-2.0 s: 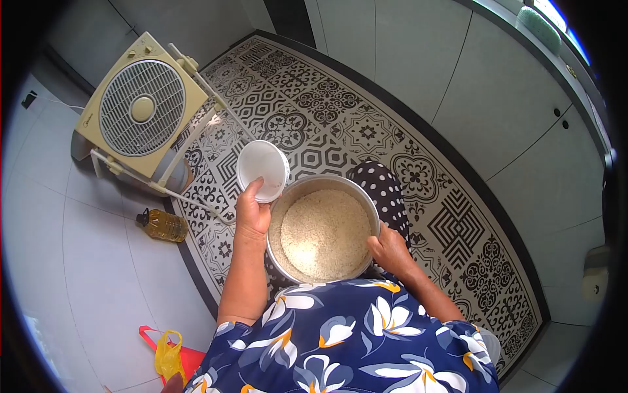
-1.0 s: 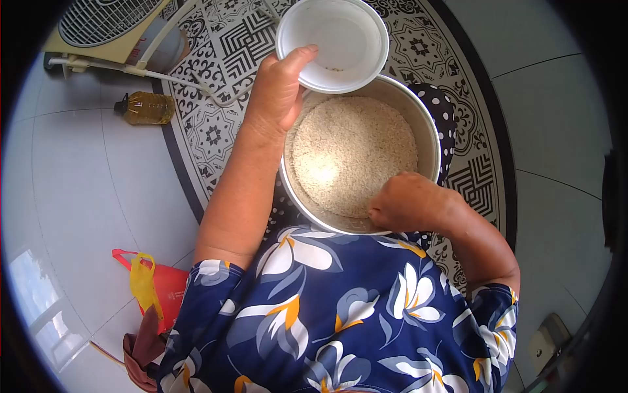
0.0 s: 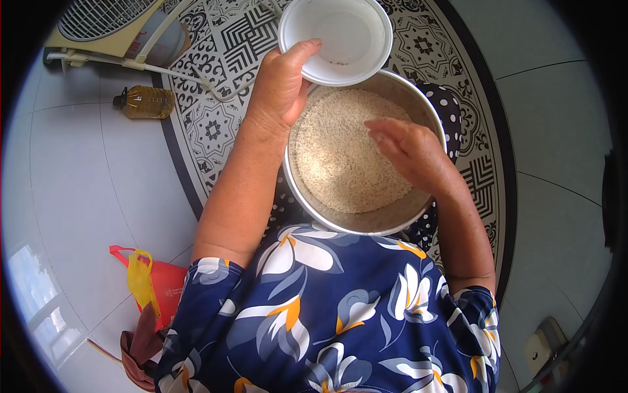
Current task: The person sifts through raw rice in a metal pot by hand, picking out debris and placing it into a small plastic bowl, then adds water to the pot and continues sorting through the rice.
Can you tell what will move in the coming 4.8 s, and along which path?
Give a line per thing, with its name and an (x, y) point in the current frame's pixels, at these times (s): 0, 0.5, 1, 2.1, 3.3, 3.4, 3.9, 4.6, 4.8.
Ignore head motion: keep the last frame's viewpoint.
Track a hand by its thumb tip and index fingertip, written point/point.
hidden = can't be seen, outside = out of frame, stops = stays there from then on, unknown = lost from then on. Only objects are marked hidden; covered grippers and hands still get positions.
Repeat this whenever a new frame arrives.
right hand: (384, 137)/(376, 127) (370, 217)/(370, 219) (354, 149)/(343, 135) (370, 145)/(365, 135) (386, 125)/(382, 106) (384, 127)/(382, 106) (374, 142)/(365, 127) (363, 201)/(374, 192) (347, 158)/(340, 152)

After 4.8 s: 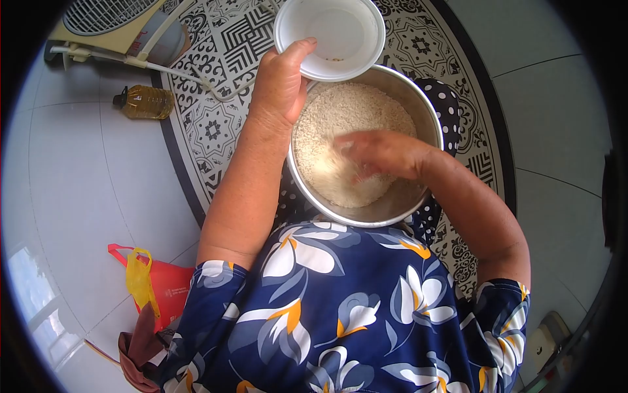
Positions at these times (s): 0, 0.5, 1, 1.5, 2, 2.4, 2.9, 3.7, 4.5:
right hand: (348, 150)/(340, 145) (374, 123)/(370, 130) (365, 193)/(374, 192) (332, 127)/(324, 107) (375, 125)/(380, 132) (362, 178)/(371, 177) (379, 101)/(378, 97) (355, 188)/(370, 187) (380, 92)/(370, 86)

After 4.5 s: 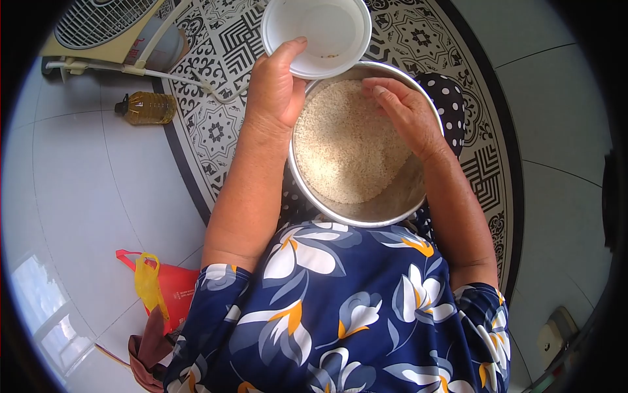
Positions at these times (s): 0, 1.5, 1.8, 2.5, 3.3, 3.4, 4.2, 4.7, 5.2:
right hand: (378, 89)/(368, 83) (383, 139)/(389, 140) (349, 182)/(366, 179) (383, 88)/(375, 89) (365, 187)/(372, 178) (354, 190)/(363, 182) (378, 139)/(385, 144) (359, 196)/(368, 188) (383, 87)/(373, 84)

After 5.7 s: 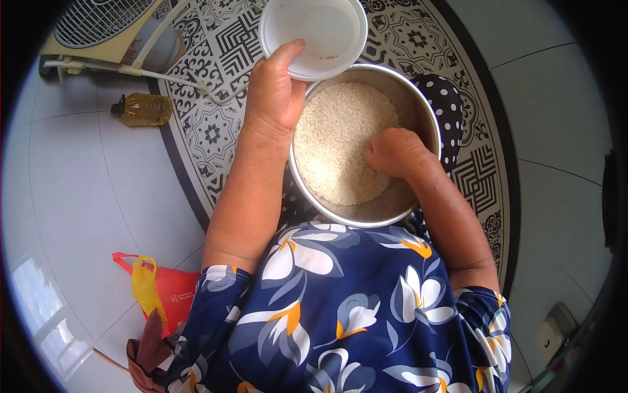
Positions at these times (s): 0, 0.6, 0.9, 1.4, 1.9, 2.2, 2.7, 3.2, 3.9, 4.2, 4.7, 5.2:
right hand: (374, 151)/(381, 152) (344, 161)/(339, 151) (378, 94)/(373, 91) (366, 147)/(374, 147) (355, 200)/(361, 189) (350, 156)/(349, 153) (360, 132)/(355, 129) (381, 115)/(379, 108) (372, 116)/(363, 114) (378, 110)/(369, 115) (372, 172)/(379, 172) (362, 108)/(346, 110)

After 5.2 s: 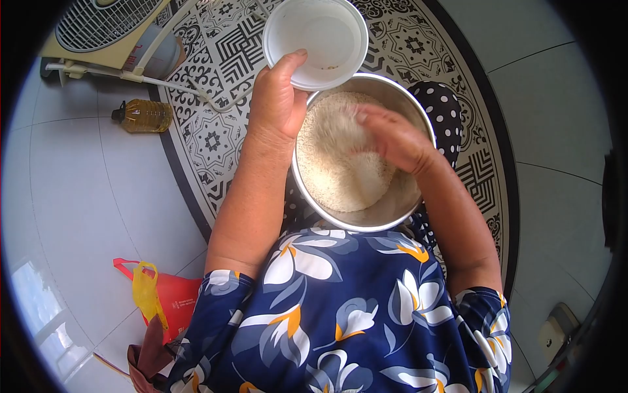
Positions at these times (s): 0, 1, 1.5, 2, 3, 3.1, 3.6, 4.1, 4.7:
right hand: (361, 115)/(346, 117) (357, 188)/(360, 184) (375, 111)/(369, 106) (371, 166)/(380, 167) (382, 102)/(368, 99) (387, 99)/(375, 101) (367, 138)/(373, 141) (373, 123)/(374, 133) (357, 200)/(366, 191)

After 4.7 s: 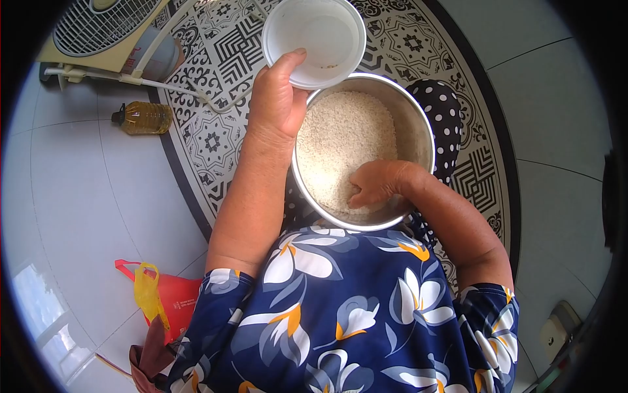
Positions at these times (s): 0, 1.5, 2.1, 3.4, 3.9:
right hand: (355, 199)/(365, 190) (363, 140)/(357, 132) (351, 151)/(347, 145) (355, 154)/(349, 145) (356, 128)/(355, 136)

